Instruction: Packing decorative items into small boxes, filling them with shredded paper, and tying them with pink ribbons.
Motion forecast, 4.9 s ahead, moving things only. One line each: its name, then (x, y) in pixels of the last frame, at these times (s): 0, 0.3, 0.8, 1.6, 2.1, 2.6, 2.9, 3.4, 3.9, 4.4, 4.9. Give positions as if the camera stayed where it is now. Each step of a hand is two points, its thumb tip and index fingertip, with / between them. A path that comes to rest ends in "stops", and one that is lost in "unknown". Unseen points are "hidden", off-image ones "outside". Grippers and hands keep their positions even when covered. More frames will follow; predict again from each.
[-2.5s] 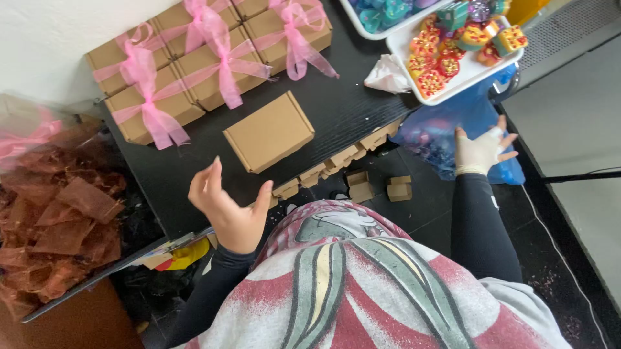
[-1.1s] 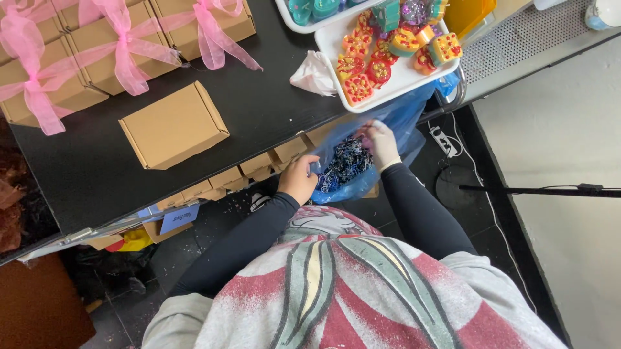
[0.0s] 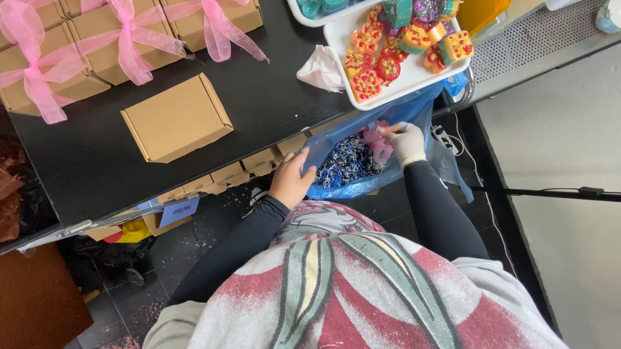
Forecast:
small brown cardboard box: (177, 118) (177, 118) (177, 118) (177, 118) (177, 118) (177, 118) (177, 118) (150, 141) (91, 162) (170, 189) (185, 163)
sheer pink ribbon: (378, 142) (375, 145) (367, 143) (308, 191) (273, 148) (251, 163) (228, 160) (212, 193) (189, 210) (201, 229) (254, 134)
left hand: (314, 169)/(307, 147) (313, 168)/(306, 148) (317, 172)/(311, 150) (310, 215)/(318, 208) (153, 182)/(151, 139) (76, 198)/(80, 151) (110, 207)/(104, 158) (154, 189)/(152, 182) (129, 188)/(187, 179) (188, 184)/(217, 171) (202, 155)/(204, 134)
right hand: (380, 128)/(384, 131) (379, 130)/(395, 133) (366, 153)/(366, 158) (314, 188)/(312, 188) (417, 81)/(418, 88) (402, 95)/(412, 94) (363, 129)/(368, 121) (248, 150)/(203, 87) (215, 192)/(202, 118) (244, 154)/(223, 112) (248, 119)/(238, 93)

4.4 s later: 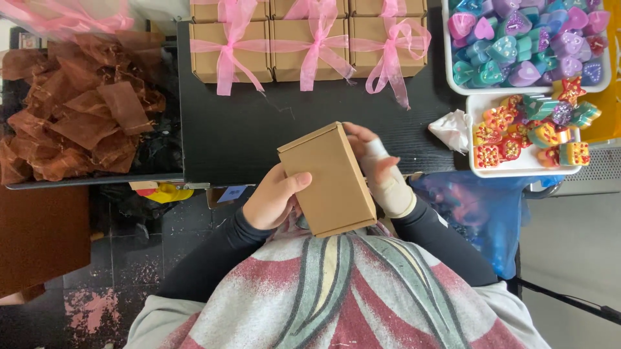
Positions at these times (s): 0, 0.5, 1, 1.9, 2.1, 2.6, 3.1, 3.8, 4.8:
small brown cardboard box: (327, 179) (325, 157) (336, 158) (374, 160) (360, 161) (337, 165) (338, 161) (337, 164) (355, 138)
sheer pink ribbon: (295, 215) (364, 147) (370, 145) (374, 157) (375, 155) (365, 145) (374, 145) (378, 146) (414, 147)
left hand: (303, 173)/(320, 168) (313, 149)/(308, 129) (311, 150)/(275, 101) (371, 195)/(369, 98) (346, 214)/(363, 130) (320, 211)/(347, 136) (318, 209)/(352, 141) (316, 212)/(354, 149) (363, 194)/(367, 137)
right hand: (387, 169)/(354, 122) (371, 135)/(362, 108) (371, 132)/(361, 115) (371, 141)/(359, 138) (381, 140)/(368, 139) (389, 134)/(383, 140) (419, 133)/(406, 147) (429, 130)/(422, 145) (348, 186)/(342, 140)

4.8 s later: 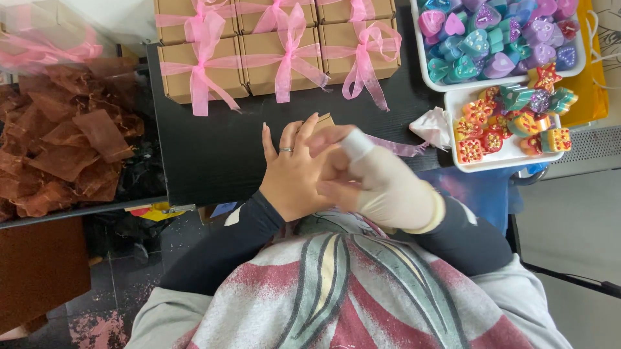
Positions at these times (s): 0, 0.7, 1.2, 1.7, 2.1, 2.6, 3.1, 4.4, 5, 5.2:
small brown cardboard box: (321, 145) (327, 158) (334, 161) (339, 156) (344, 158) (346, 162) (362, 171) (335, 181) (320, 193) (318, 197)
sheer pink ribbon: (388, 146) (329, 160) (325, 162) (337, 162) (339, 163) (338, 167) (359, 177) (336, 187) (319, 198) (316, 202)
left hand: (347, 195)/(345, 139) (323, 165)/(337, 126) (313, 159)/(319, 126) (318, 168)/(326, 137) (320, 161)/(327, 139) (315, 166)/(322, 145) (293, 166)/(304, 155) (293, 176)/(310, 176) (265, 184)/(310, 174) (268, 182)/(307, 174)
right hand: (324, 191)/(313, 147) (344, 119)/(350, 91) (348, 137)/(325, 105) (352, 165)/(357, 159) (371, 176)/(384, 185) (378, 176)/(377, 198) (400, 176)/(411, 198) (383, 180)/(392, 193) (383, 190)/(352, 179) (384, 202)/(345, 197)

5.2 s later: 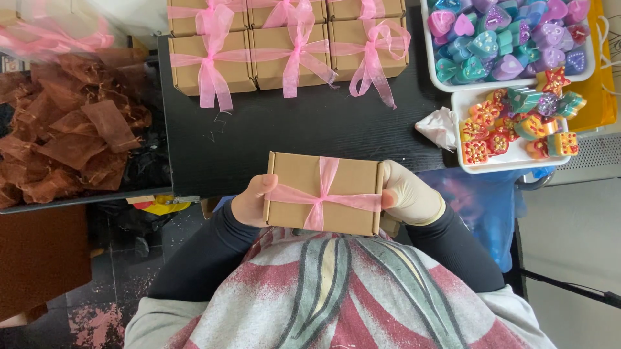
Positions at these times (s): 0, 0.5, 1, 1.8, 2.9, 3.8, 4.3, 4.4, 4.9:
small brown cardboard box: (323, 194) (324, 170) (330, 156) (325, 155) (330, 166) (337, 164) (340, 162) (341, 162) (329, 162)
sheer pink ribbon: (321, 199) (320, 174) (325, 154) (325, 149) (328, 167) (332, 162) (335, 156) (336, 155) (329, 157)
left hand: (273, 177)/(312, 171) (283, 148)/(308, 153) (315, 148)/(295, 131) (350, 200)/(351, 177) (276, 114)/(262, 81) (336, 172)/(327, 162) (333, 163)/(332, 152) (332, 162)/(335, 139) (324, 159)/(323, 136)
right hand: (392, 200)/(351, 195) (370, 176)/(393, 180) (355, 164)/(367, 172) (356, 151)/(363, 167) (374, 175)/(371, 186) (376, 176)/(390, 186) (380, 162)/(395, 176) (380, 161)/(394, 177) (337, 186)/(349, 174)

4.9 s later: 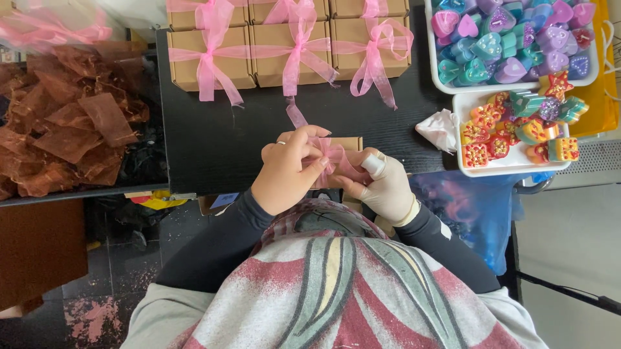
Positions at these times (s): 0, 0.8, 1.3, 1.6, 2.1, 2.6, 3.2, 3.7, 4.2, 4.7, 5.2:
small brown cardboard box: (330, 162) (329, 158) (331, 156) (327, 155) (328, 148) (337, 156) (337, 149) stops
sheer pink ribbon: (330, 157) (330, 154) (332, 152) (330, 154) (331, 151) (341, 162) (334, 156) (337, 154) (336, 149) (344, 153) (348, 152)
left hand: (325, 159)/(325, 136) (326, 156)/(324, 142) (325, 152)/(323, 140) (322, 151)/(318, 138) (331, 146)/(349, 147) (345, 199)/(373, 142) (314, 200)/(295, 171) (286, 183)/(290, 177) (294, 193)/(295, 188) (322, 160)/(339, 153) (335, 158)/(346, 148)
right hand: (338, 187)/(350, 175) (333, 177)/(347, 162) (328, 182)/(339, 155) (338, 183)/(355, 171) (382, 208)/(384, 214) (386, 171)/(366, 177) (361, 169)/(351, 161) (364, 161)/(353, 148) (355, 166)/(343, 150) (351, 167)/(339, 151) (351, 167)/(345, 158)

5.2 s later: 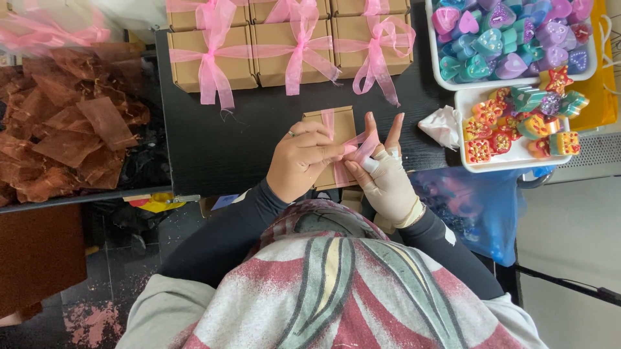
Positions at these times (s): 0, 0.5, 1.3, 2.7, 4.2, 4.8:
small brown cardboard box: (332, 148) (332, 148) (332, 148) (332, 148) (335, 156) (333, 168)
sheer pink ribbon: (346, 151) (345, 154) (332, 160) (347, 158) (341, 158) (337, 171)
left hand: (334, 158)/(344, 148) (340, 159)/(346, 152) (340, 160)/(354, 125) (343, 155)/(351, 150) (331, 159)/(329, 120) (295, 182)/(294, 164)
right hand: (350, 167)/(343, 157) (373, 153)/(358, 149) (326, 202)/(324, 191) (360, 168)/(365, 164) (360, 151)/(365, 159) (368, 141)/(377, 148)

